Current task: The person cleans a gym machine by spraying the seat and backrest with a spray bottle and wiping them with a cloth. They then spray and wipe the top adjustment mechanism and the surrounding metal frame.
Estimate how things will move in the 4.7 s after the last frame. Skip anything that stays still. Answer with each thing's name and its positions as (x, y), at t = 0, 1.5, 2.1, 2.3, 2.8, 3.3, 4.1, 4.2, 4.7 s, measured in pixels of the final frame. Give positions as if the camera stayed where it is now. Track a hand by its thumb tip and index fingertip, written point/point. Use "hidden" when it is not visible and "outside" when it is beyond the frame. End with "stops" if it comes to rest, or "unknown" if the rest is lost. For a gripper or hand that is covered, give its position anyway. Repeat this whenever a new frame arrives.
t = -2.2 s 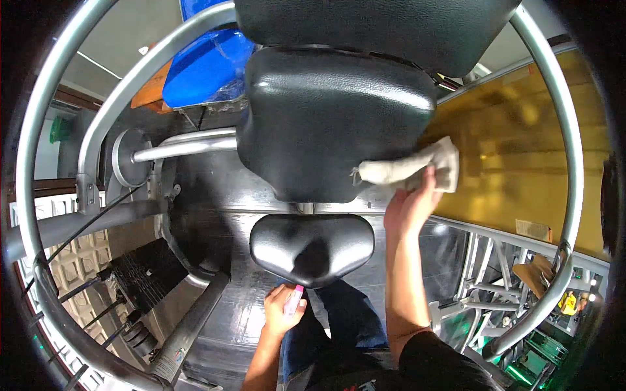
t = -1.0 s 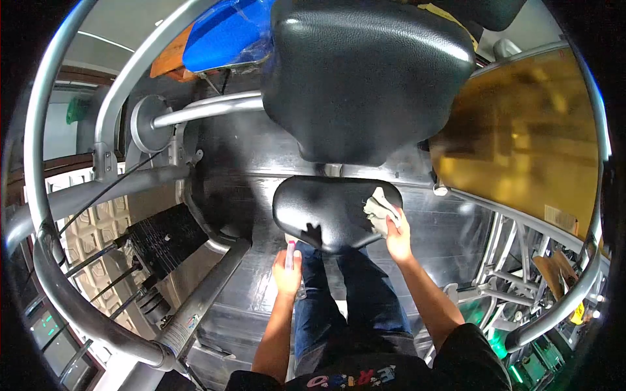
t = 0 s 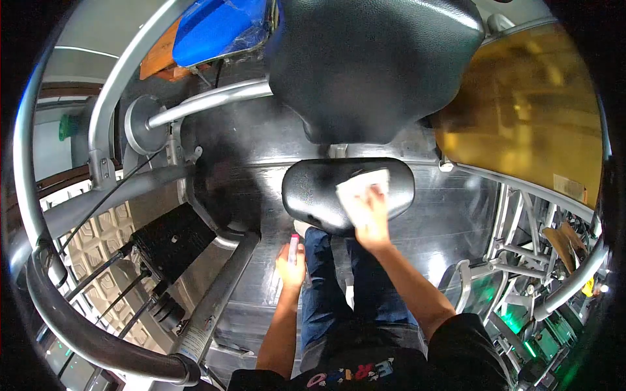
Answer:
off-white cleaning cloth: (360, 192) (297, 193) (318, 160) (291, 185) (291, 162) (314, 255) (330, 272) (331, 268) (319, 175)
clear spray bottle with pink nozzle: (292, 249) (300, 261) (298, 262) (301, 261) (298, 267) (289, 261) (307, 243) (303, 244) (298, 244)
left hand: (299, 245)/(298, 250) (309, 258)/(304, 258) (305, 260)/(301, 259) (306, 260)/(304, 258) (306, 265)/(302, 264) (297, 258)/(297, 260) (313, 241)/(306, 248) (311, 241)/(304, 247) (306, 241)/(299, 248)
right hand: (359, 214)/(357, 197) (295, 217)/(287, 217) (289, 177)/(284, 172) (287, 214)/(285, 211) (295, 170)/(295, 165) (321, 260)/(317, 255) (331, 266)/(334, 267) (334, 261)/(335, 260) (317, 200)/(307, 181)

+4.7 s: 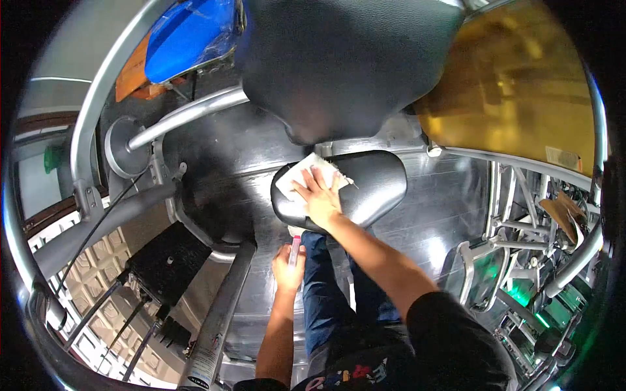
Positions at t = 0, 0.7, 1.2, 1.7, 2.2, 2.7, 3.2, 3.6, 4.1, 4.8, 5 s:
off-white cleaning cloth: (306, 177) (301, 172) (324, 245) (335, 299) (383, 210) (346, 218) (327, 224) (403, 213) (342, 270) (376, 243) (411, 192)
clear spray bottle with pink nozzle: (294, 250) (292, 263) (295, 261) (329, 253) (320, 256) (317, 258) (317, 260) (312, 257) (339, 246) (351, 248) (337, 254)
left hand: (302, 246)/(296, 255) (301, 261)/(295, 266) (304, 260)/(298, 264) (339, 250)/(329, 254) (332, 252)/(322, 254) (329, 254)/(319, 256) (328, 256)/(318, 257) (323, 254)/(315, 254) (350, 245)/(340, 243) (360, 247)/(349, 246) (347, 253)/(336, 251)
right hand: (307, 203)/(295, 184) (309, 195)/(301, 180) (330, 250)/(329, 237) (330, 298)/(332, 289) (382, 221)/(383, 207) (352, 241)/(336, 233) (336, 241)/(323, 235) (407, 226)/(401, 215) (349, 264)/(343, 259) (386, 242)/(383, 234) (408, 205)/(414, 189)

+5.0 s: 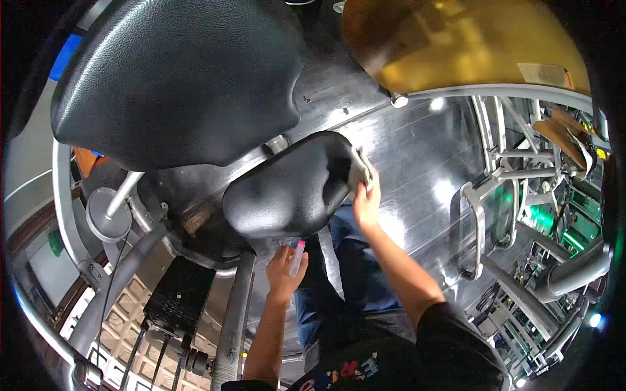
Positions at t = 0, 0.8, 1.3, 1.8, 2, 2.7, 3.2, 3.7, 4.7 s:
off-white cleaning cloth: (360, 169) (366, 199) (328, 220) (369, 212) (370, 216) (314, 175) (333, 143) (238, 184) (251, 180)
clear spray bottle with pink nozzle: (296, 258) (291, 268) (297, 257) (320, 218) (317, 214) (305, 233) (306, 235) (304, 241) (311, 238)
left hand: (306, 254)/(296, 255) (301, 266)/(291, 265) (308, 254)/(299, 253) (327, 215)/(322, 207) (325, 213)/(317, 213) (314, 230)/(309, 231) (315, 234)/(311, 234) stops
right hand: (360, 184)/(361, 165) (369, 203)/(370, 192) (331, 230)/(333, 216) (369, 221)/(373, 211) (375, 217)/(380, 207) (326, 179)/(317, 167) (337, 149)/(335, 138) (251, 185)/(246, 181) (260, 183)/(246, 180)

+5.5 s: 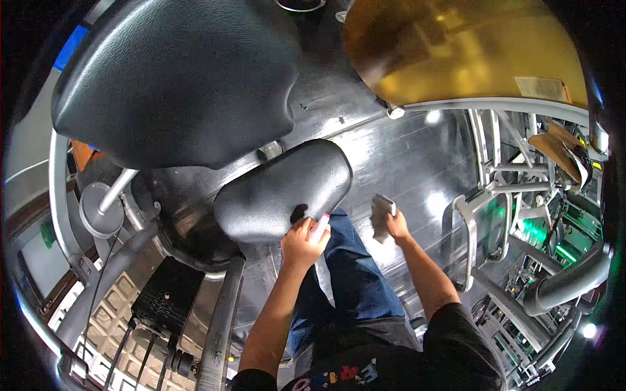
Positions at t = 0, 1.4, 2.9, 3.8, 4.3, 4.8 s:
off-white cleaning cloth: (381, 215) (305, 212) (295, 259) hidden hidden hidden
clear spray bottle with pink nozzle: (318, 230) (298, 287) (287, 339) outside outside hidden
left hand: (328, 228)/(318, 227) (309, 285)/(303, 281) (305, 342)/(291, 338) outside/(305, 382) outside unknown
right hand: (385, 212)/(384, 204) (311, 231)/(293, 219) (312, 272)/(287, 253) unknown

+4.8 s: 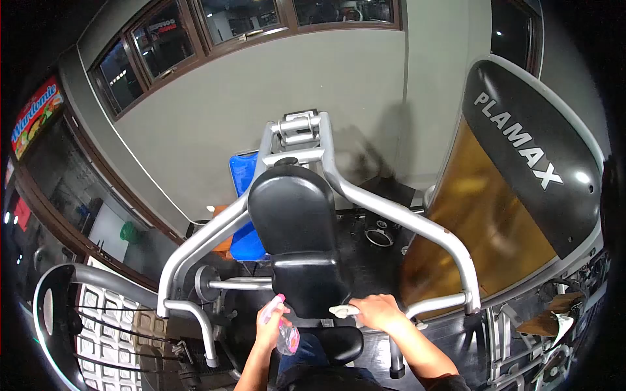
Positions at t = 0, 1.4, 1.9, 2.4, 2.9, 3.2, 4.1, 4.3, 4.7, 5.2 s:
off-white cleaning cloth: (343, 311) (365, 173) (342, 147) stops
clear spray bottle with pink nozzle: (281, 322) (196, 195) (231, 154) (251, 149) (251, 154) stops
left hand: (281, 306)/(283, 298) (189, 177)/(197, 175) (234, 142)/(237, 143) (256, 145)/(253, 149) (256, 151)/(254, 154) (257, 146)/(255, 152) (258, 150)/(255, 155) (257, 150)/(255, 156) (257, 147)/(255, 155) (258, 152)/(256, 154)
right hand: (359, 316)/(356, 309) (368, 174)/(369, 172) (340, 148)/(346, 144) (340, 152)/(338, 143) (343, 154)/(337, 142) (341, 154)/(337, 143) stops

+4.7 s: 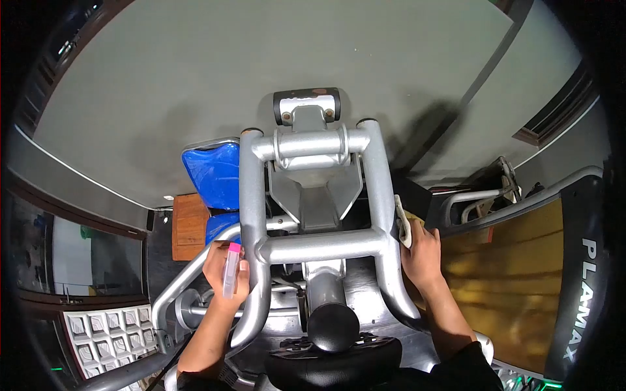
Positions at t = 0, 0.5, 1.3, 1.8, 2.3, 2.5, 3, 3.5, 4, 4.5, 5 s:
off-white cleaning cloth: (403, 223) (401, 222) (403, 223) (429, 194) (298, 120) (280, 130) (287, 105) (275, 116) (288, 78) (277, 116) (301, 100)
clear spray bottle with pink nozzle: (231, 270) (232, 264) (253, 133) (271, 119) (202, 173) (209, 212) (227, 234) (237, 252) (244, 257) stops
left hand: (246, 261)/(239, 254) (246, 255)/(239, 251) (280, 133)/(270, 139) (287, 120)/(268, 127) (222, 157)/(223, 164) (221, 197)/(220, 196) (240, 223)/(231, 225) (249, 239)/(236, 235) (260, 247)/(244, 240) stops
right hand: (404, 241)/(409, 229) (405, 235)/(408, 222) (405, 238)/(410, 227) (454, 191)/(443, 179) (313, 137)/(300, 116) (303, 136)/(296, 128) (308, 104)/(302, 95) (288, 114)/(284, 105) (282, 102)/(274, 86) (277, 109)/(284, 115) (300, 114)/(296, 110)

